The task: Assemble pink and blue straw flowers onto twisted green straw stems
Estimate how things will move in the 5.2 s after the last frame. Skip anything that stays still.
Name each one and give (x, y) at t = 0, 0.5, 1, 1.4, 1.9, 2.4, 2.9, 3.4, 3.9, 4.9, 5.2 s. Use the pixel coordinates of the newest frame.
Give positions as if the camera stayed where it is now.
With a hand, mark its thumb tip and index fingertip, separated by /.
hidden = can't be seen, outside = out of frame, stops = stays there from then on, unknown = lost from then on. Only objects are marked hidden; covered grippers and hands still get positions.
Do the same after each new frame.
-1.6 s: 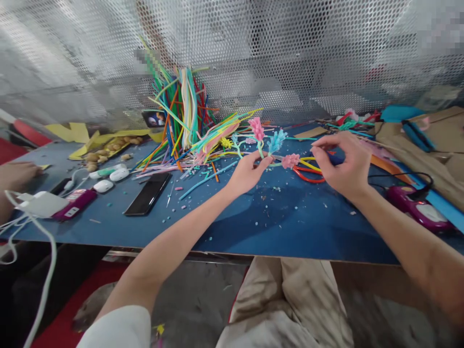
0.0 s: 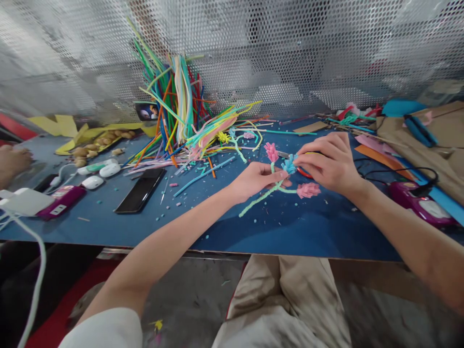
pink and blue straw flower sprig with green stem: (284, 178) (286, 176) (283, 169) (286, 170) (284, 166) (282, 162) (281, 162) (280, 162) (283, 165) (282, 164) (286, 167)
left hand: (290, 172)/(289, 181) (295, 175)/(288, 187) (289, 168)/(283, 175) (290, 171)/(284, 177) (283, 170)/(279, 176) (282, 168)/(280, 169) (280, 167)/(276, 170) (278, 169)/(270, 168) (281, 172)/(268, 174) (280, 171)/(270, 171) (280, 174)/(273, 172)
right hand: (300, 162)/(296, 164) (302, 164)/(296, 163) (303, 159)/(301, 159) (303, 163)/(298, 164) (310, 156)/(306, 153) (300, 156)/(302, 156) (300, 159)/(298, 160) (300, 163)/(297, 159) (301, 159)/(299, 162) (298, 164)/(294, 164) (295, 167)/(295, 166)

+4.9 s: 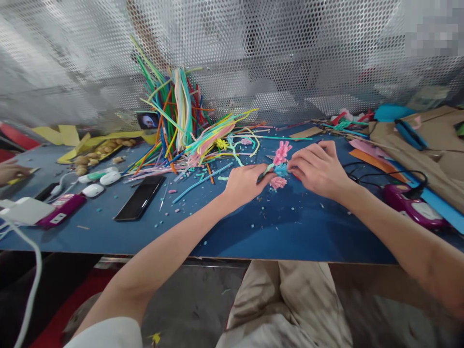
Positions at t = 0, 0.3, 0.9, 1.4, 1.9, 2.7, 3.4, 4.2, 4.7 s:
pink and blue straw flower sprig with green stem: (278, 169) (282, 173) (281, 173) (283, 181) (283, 182) (275, 165) stops
left hand: (276, 176)/(267, 176) (276, 179)/(269, 177) (277, 180)/(269, 178) (279, 187)/(270, 185) (280, 190)/(271, 190) (273, 170)/(270, 173) (278, 172)/(274, 181) stops
right hand: (293, 169)/(289, 169) (291, 172)/(291, 171) (290, 175)/(291, 173) (294, 174)/(290, 177) (292, 184)/(289, 183) (299, 164)/(301, 158) (297, 166)/(296, 164) (297, 167)/(295, 169) (296, 166)/(294, 165)

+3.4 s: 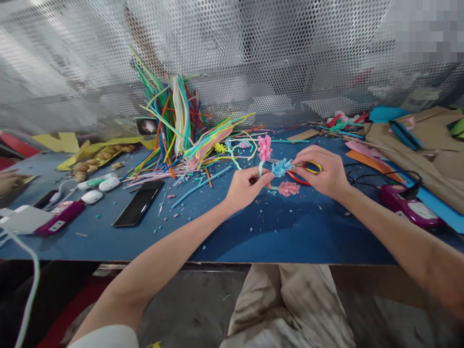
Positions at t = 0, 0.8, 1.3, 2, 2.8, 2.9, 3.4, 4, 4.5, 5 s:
pink and blue straw flower sprig with green stem: (274, 171) (274, 171) (275, 170) (269, 166) (273, 176) (275, 178) (272, 177) (276, 186) stops
left hand: (274, 175)/(271, 184) (274, 174)/(271, 181) (275, 174)/(273, 182) (268, 172)/(267, 174) (264, 178)/(266, 177) (265, 180)/(266, 179) (262, 178)/(265, 176) (262, 179)/(272, 180) stops
right hand: (293, 169)/(292, 167) (293, 171)/(292, 172) (292, 169)/(291, 168) (302, 161)/(297, 157) (294, 172)/(288, 172) (294, 172)/(289, 171) (305, 157)/(299, 154) (286, 181)/(287, 182) (285, 172)/(286, 173) (288, 173)/(285, 174)

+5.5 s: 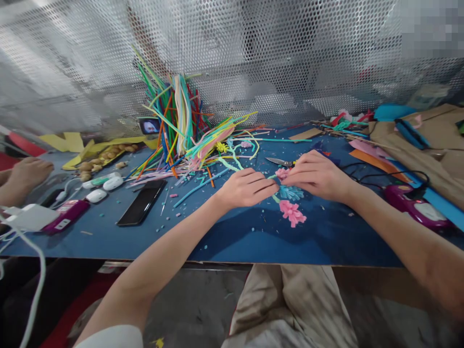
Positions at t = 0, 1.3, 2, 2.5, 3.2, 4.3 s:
pink and blue straw flower sprig with green stem: (283, 194) (266, 159) (268, 165) (269, 168) (281, 189) (273, 185)
left hand: (271, 191)/(278, 189) (265, 165)/(262, 159) (260, 162)/(262, 158) (260, 165)/(260, 155) (278, 183)/(278, 174) (270, 173)/(272, 168)
right hand: (291, 185)/(283, 185) (289, 177)/(282, 171) (305, 158)/(295, 157) (309, 159)/(302, 169) (293, 172)/(292, 169) (296, 164)/(295, 158)

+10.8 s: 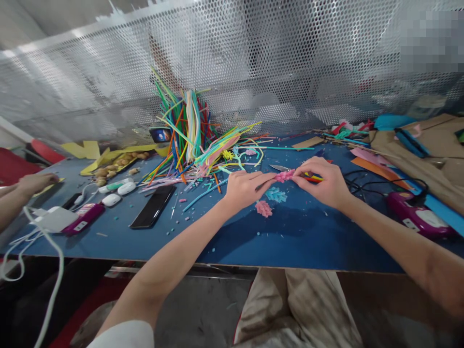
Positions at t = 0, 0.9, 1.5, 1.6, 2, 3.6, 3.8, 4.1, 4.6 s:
pink and blue straw flower sprig with green stem: (270, 193) (268, 165) (265, 162) (266, 165) (291, 150) (237, 159) (241, 156) stops
left hand: (273, 183)/(276, 176) (265, 162)/(266, 161) (267, 165)/(256, 166) (270, 167)/(258, 171) (288, 189)/(289, 177) (231, 171)/(233, 167) (233, 165)/(231, 165) (230, 153)/(226, 155) (264, 125)/(264, 125)
right hand: (295, 178)/(295, 180) (295, 171)/(294, 154) (274, 187)/(269, 182) (270, 193)/(269, 194) (283, 178)/(281, 183) (295, 178)/(293, 176) (296, 178)/(293, 175) (296, 175)/(293, 173) (296, 170)/(294, 171)

